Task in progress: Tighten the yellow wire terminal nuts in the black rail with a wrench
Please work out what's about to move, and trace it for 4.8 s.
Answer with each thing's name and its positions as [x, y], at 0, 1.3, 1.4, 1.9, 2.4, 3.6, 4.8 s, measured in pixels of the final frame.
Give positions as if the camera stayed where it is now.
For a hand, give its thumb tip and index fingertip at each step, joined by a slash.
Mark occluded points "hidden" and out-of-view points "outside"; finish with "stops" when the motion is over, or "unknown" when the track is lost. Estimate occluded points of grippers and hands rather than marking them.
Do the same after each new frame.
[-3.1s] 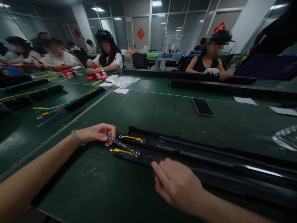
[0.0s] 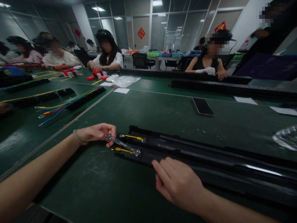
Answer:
left hand: [103, 137]/[113, 138] [108, 133]/[116, 135] stops
right hand: [160, 176]/[152, 163] [159, 178]/[152, 163] [159, 177]/[152, 163] [216, 154]/[214, 141] [235, 170]/[230, 147] [230, 169]/[225, 148] outside

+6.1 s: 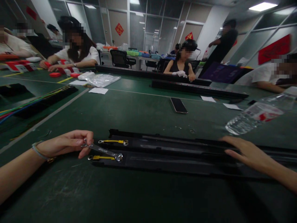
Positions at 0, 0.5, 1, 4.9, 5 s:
silver ratchet wrench: [103, 151] [103, 149] [98, 144] stops
left hand: [85, 141]/[88, 146] [84, 139]/[88, 144] [81, 134]/[85, 139] [79, 139]/[84, 135] [79, 139]/[84, 136]
right hand: [225, 150]/[220, 143] [220, 155]/[217, 140] [214, 152]/[210, 138] [73, 200]/[66, 192] [89, 172]/[88, 153]

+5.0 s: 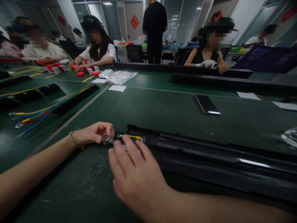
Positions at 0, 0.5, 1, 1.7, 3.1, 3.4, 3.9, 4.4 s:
left hand: [103, 142]/[107, 137] [99, 147]/[105, 139] [105, 139]/[110, 135] [95, 152]/[103, 143] [106, 136]/[110, 134] [94, 152]/[104, 143] [101, 143]/[106, 139] [105, 139]/[109, 134]
right hand: [114, 178]/[112, 157] [142, 165]/[151, 151] [142, 167]/[150, 149] stops

